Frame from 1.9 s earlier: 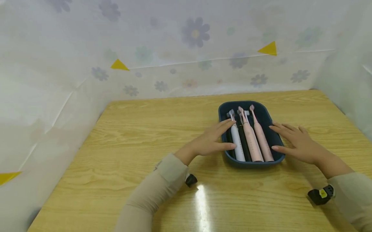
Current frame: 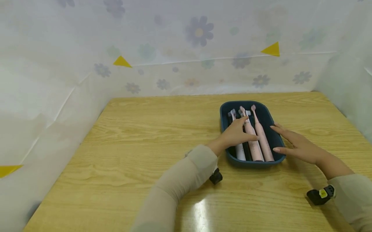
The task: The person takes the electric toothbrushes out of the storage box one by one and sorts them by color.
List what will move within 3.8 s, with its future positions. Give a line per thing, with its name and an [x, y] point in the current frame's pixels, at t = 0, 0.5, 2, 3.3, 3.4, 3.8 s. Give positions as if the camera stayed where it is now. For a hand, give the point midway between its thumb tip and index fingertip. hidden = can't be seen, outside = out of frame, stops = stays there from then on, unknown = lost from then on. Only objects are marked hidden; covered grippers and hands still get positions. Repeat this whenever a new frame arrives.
pink electric toothbrush: [252, 135] [251, 135] [251, 131] [246, 124] [246, 123] [241, 121]
left hand: [256, 125] [257, 127] [259, 124] [253, 116] [252, 115] [246, 111]

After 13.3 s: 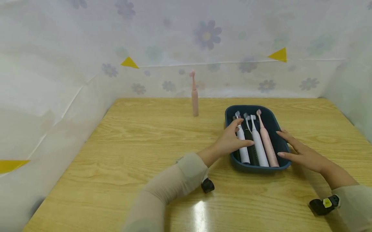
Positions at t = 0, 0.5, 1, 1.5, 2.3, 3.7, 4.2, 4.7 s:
white electric toothbrush: [242, 138] [242, 138] [241, 142] [240, 142] [237, 138] [236, 122] [232, 114] [226, 112]
left hand: [251, 129] [254, 128] [252, 131] [250, 134] [251, 132] [247, 117] [239, 110] [232, 108]

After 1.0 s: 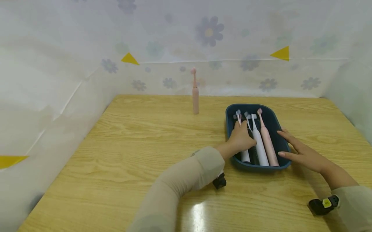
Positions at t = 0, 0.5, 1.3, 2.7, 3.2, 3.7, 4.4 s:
white electric toothbrush: [243, 141] [242, 141] [239, 137] [238, 121] [236, 113] [230, 110] [218, 108]
left hand: [253, 130] [251, 133] [252, 131] [248, 116] [240, 108] [233, 106] [220, 107]

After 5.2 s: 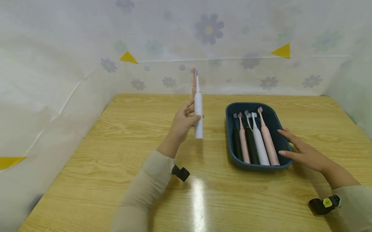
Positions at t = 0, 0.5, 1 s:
white electric toothbrush: [198, 106] [184, 103] [178, 102]
left hand: [199, 107] [185, 107] [181, 104]

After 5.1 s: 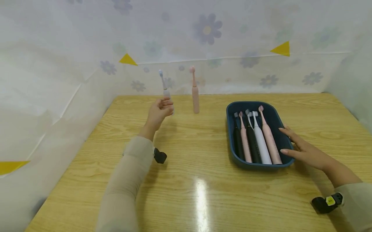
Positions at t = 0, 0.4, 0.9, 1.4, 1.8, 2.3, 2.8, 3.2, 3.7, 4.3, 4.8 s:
left hand: [173, 102] [188, 106] [206, 112] [222, 118] [239, 122] [253, 124] [258, 125] [258, 121] [258, 121] [259, 123] [261, 124]

